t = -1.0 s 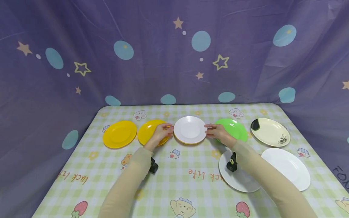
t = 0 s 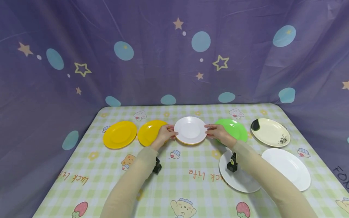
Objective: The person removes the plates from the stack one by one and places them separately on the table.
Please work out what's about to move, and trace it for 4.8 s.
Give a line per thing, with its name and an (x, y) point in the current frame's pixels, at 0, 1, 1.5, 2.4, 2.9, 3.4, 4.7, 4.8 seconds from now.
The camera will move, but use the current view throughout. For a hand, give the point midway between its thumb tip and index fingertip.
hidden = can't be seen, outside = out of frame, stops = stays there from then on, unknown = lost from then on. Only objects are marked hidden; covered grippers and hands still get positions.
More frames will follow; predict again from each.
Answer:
white plastic plate: (190, 130) (190, 130) (189, 130) (187, 131) (183, 133) (181, 134) (165, 141) (163, 142)
left hand: (172, 130) (172, 131) (171, 130) (167, 129) (164, 129) (161, 130) (145, 135) (143, 136)

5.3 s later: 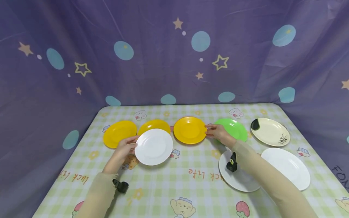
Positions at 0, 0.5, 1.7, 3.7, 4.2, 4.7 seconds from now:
white plastic plate: (154, 147) (145, 151) (128, 159) hidden (106, 170) (107, 170)
left hand: (134, 140) (125, 143) (109, 151) unknown

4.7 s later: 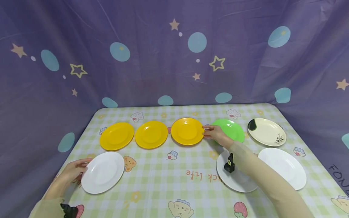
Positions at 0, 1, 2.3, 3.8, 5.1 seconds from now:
left hand: (85, 165) (117, 139) (162, 131) (169, 132) (165, 133)

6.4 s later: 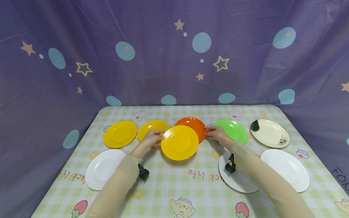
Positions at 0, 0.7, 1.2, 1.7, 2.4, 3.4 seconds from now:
yellow plastic plate: (180, 143) (172, 151) (166, 157) (158, 164) (151, 168) (149, 169)
left hand: (161, 135) (156, 139) (152, 142) (145, 147) (140, 150) (140, 151)

